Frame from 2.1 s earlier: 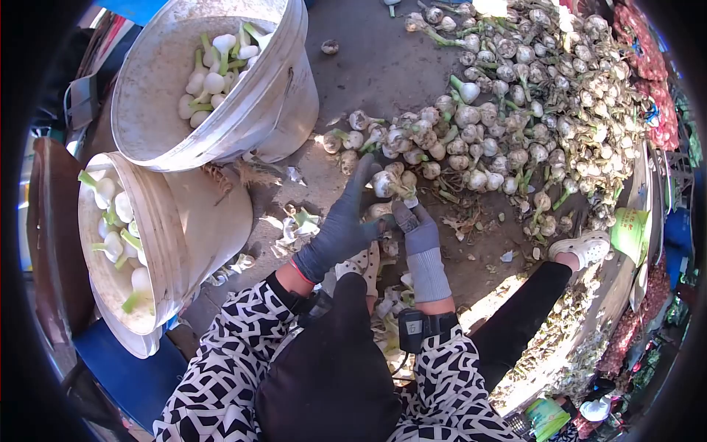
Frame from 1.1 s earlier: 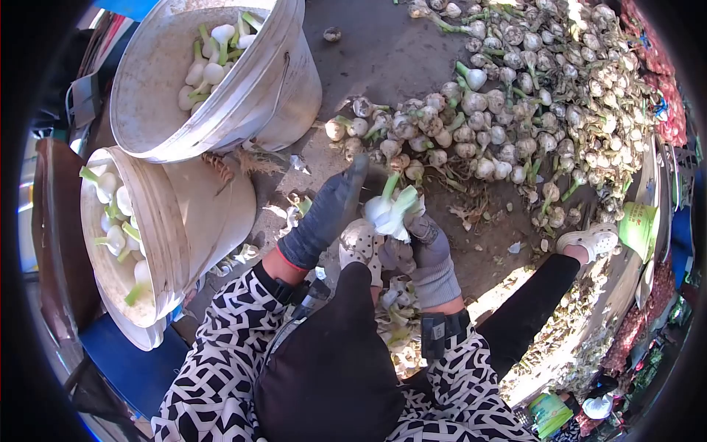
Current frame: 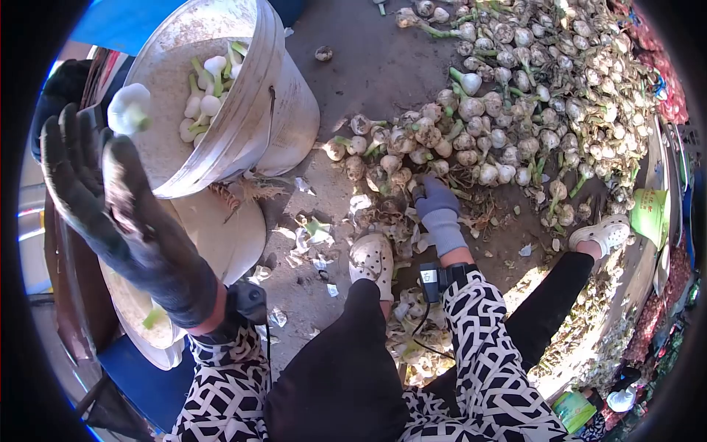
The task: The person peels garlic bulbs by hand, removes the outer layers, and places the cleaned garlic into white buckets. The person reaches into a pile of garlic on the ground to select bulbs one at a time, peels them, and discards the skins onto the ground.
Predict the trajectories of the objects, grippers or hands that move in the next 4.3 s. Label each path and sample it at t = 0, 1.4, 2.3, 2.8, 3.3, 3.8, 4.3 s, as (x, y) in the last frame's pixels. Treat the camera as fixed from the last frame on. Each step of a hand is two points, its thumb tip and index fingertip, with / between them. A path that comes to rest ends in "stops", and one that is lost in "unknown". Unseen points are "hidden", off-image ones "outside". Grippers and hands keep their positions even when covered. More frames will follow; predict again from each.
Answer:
garlic bulb: (420, 188) (377, 229) (224, 166) hidden hidden hidden hidden
garlic bulb: hidden hidden hidden (398, 206) (403, 208) (388, 255) (492, 253)
left hand: (145, 149)/(92, 108) (376, 203)/(389, 213) (165, 136)/(212, 82) (406, 229)/(395, 172) (409, 231)/(399, 183) (405, 203)/(414, 236) (368, 226)/(369, 222)
right hand: (415, 190)/(424, 179) (410, 250)/(396, 260) (404, 266)/(407, 240) (419, 194)/(414, 193) (425, 218)/(418, 211) (407, 283)/(388, 269) (507, 264)/(498, 261)

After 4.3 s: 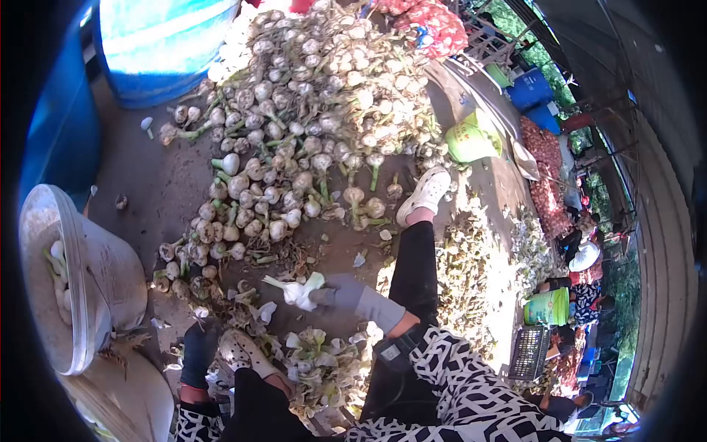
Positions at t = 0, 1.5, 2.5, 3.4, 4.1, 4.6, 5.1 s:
garlic bulb: hidden (276, 230) (291, 226) (231, 316) (204, 311) (182, 300) hidden
left hand: (212, 328)/(213, 325) (233, 323)/(225, 302) (235, 301)/(231, 286) (222, 287)/(239, 278) (178, 295)/(199, 283) (158, 297)/(170, 285) unknown
right hand: (312, 293)/(309, 294) (280, 238)/(279, 215) (290, 232)/(292, 215) (255, 317)/(245, 317) (289, 365)/(281, 343) (226, 330)/(219, 324) (258, 245)/(264, 226)

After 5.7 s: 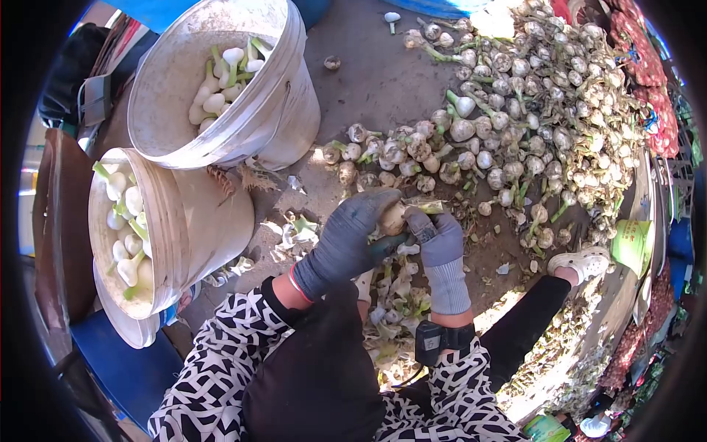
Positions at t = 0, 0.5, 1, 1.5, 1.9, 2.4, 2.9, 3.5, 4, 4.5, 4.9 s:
garlic bulb: (393, 218) (373, 221) (349, 203) (347, 200) (344, 186) (169, 91) hidden hidden hidden hidden hidden
garlic bulb: hidden hidden hidden hidden hidden (431, 165) (402, 218) (388, 223) (376, 211) (373, 215) (355, 211)
left hand: (401, 240)/(399, 193) (376, 196)/(386, 205) (340, 172)/(372, 180) (331, 169)/(368, 168) (316, 166)/(342, 160) (141, 86)/(145, 67) (399, 238)/(398, 171) (395, 246)/(396, 202) (369, 186)/(384, 192) (363, 196)/(390, 193) (356, 186)/(385, 190)
right hand: (410, 212)/(408, 210) (401, 233)/(383, 226) (414, 279)/(392, 282) (371, 250)/(379, 234) (385, 269)/(387, 262) (423, 182)/(433, 173) (424, 215)/(420, 215) (411, 224)/(404, 217) (414, 223)/(386, 202) (386, 273)/(402, 246) (380, 269)/(380, 269)

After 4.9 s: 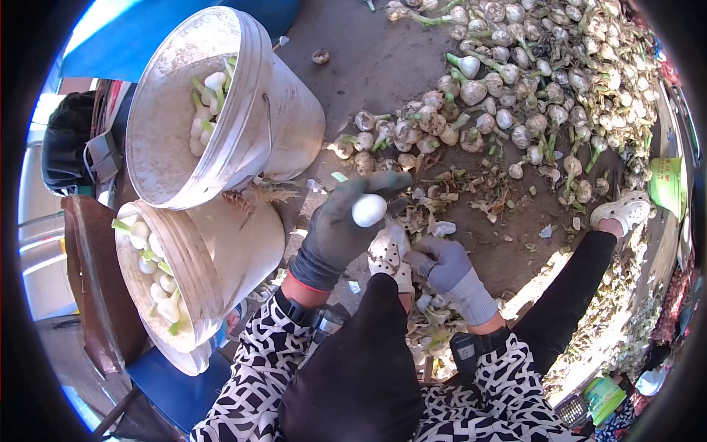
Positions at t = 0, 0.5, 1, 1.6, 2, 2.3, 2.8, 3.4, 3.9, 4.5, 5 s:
garlic bulb: (368, 210) (111, 137) hidden hidden hidden hidden hidden hidden hidden hidden hidden
garlic bulb with long thin stem: hidden (410, 162) (420, 195) (416, 197) (426, 208) (421, 211) (412, 212) (409, 239) (396, 225) (365, 213) (355, 191)
left hand: (362, 184)/(397, 180) (72, 195)/(110, 138) (414, 219)/(411, 171) (412, 201)/(408, 174) (432, 232)/(421, 172) (425, 238)/(413, 183) (402, 213)/(407, 198) (413, 250)/(413, 232) (404, 222)/(412, 214) (353, 192)/(383, 186) (339, 179)/(351, 170)
right hand: (412, 262)/(413, 260) (425, 181)/(424, 162) (435, 193)/(425, 189) (422, 214)/(430, 188) (433, 196)/(437, 196) (433, 206)/(432, 200) (417, 226)/(414, 219) (428, 245)/(417, 240) (420, 246)/(432, 224) (418, 279)/(424, 249) (445, 279)/(433, 278)

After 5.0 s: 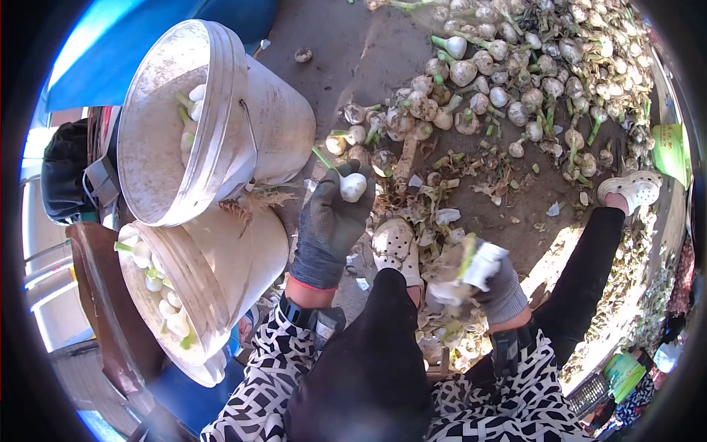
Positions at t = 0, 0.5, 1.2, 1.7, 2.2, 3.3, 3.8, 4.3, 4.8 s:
garlic bulb with long thin stem: (352, 187) (373, 178) (118, 157) (184, 174) stops
garlic bulb: hidden hidden (387, 164) (398, 188) (395, 211) (349, 187) (137, 285) (167, 294) (167, 294)
garlic bulb: hidden hidden hidden hidden hidden hidden (420, 91) (414, 177) (395, 230)
left hand: (329, 177)/(341, 166) (353, 185)/(356, 166) (109, 183)/(83, 155) (396, 211)/(375, 161) (389, 211)/(384, 182) (288, 168)/(336, 145) (122, 303)/(82, 291) (420, 206)/(395, 145) (386, 176)/(415, 201)
right hand: (448, 272)/(436, 271) (356, 197)/(387, 197) (382, 178)/(398, 164) (399, 175)/(401, 179) (410, 216)/(386, 205) (465, 310)/(467, 317) (415, 113)/(414, 81) (427, 168)/(432, 150) (414, 245)/(400, 241)

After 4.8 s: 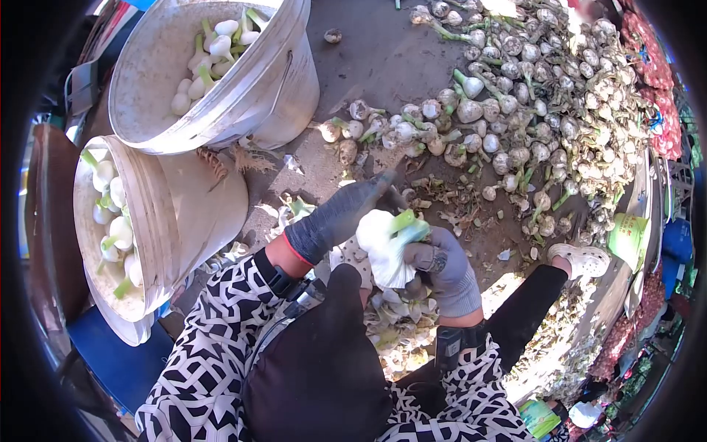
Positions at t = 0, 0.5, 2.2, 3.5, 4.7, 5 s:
garlic bulb: (378, 230) (358, 208) (283, 197) (95, 235) stops
garlic bulb: hidden hidden hidden (367, 225) (345, 191) (312, 185)
left hand: (388, 178)/(401, 210) (358, 169)/(392, 180) (242, 163)/(286, 150) (371, 184)/(383, 208) (329, 163)/(355, 166) (291, 164)/(312, 160)
right hand: (405, 249)/(388, 242) (422, 237)/(396, 217) (412, 227)/(414, 215) (382, 244)/(376, 237) (350, 223)/(370, 201) (372, 290)/(371, 277)

